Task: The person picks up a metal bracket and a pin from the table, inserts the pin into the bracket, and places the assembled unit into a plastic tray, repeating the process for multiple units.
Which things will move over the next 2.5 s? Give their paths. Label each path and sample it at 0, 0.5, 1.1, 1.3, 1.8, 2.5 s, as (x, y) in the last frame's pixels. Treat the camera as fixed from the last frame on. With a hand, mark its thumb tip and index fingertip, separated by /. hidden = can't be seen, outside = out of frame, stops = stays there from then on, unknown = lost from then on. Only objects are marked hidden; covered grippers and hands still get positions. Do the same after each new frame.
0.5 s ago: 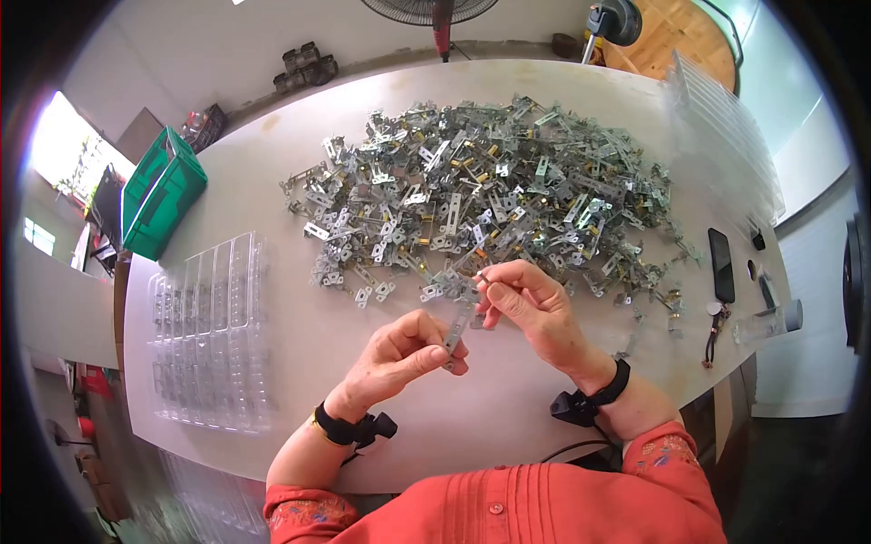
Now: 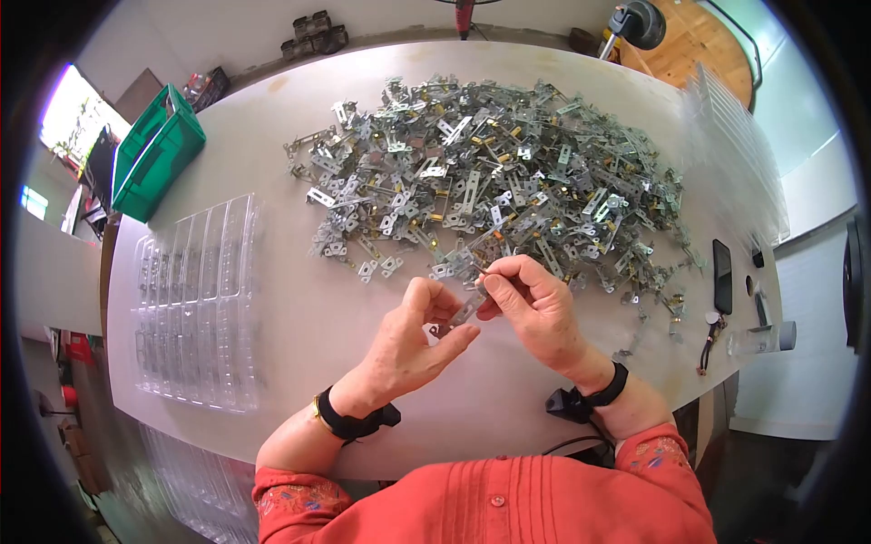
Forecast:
metal bracket with pin: (465, 307) (437, 281) (436, 280) (439, 284) (449, 302) (444, 314)
left hand: (470, 328)/(450, 306) (428, 293)/(429, 294) (416, 286)/(419, 293) (425, 294)/(421, 296) (442, 311)/(432, 305) (453, 322)/(437, 312)
right hand: (491, 282)/(486, 279) (481, 284)/(477, 281) (470, 296)/(468, 292) (471, 300)/(470, 294) (472, 310)/(458, 292) (469, 311)/(466, 300)

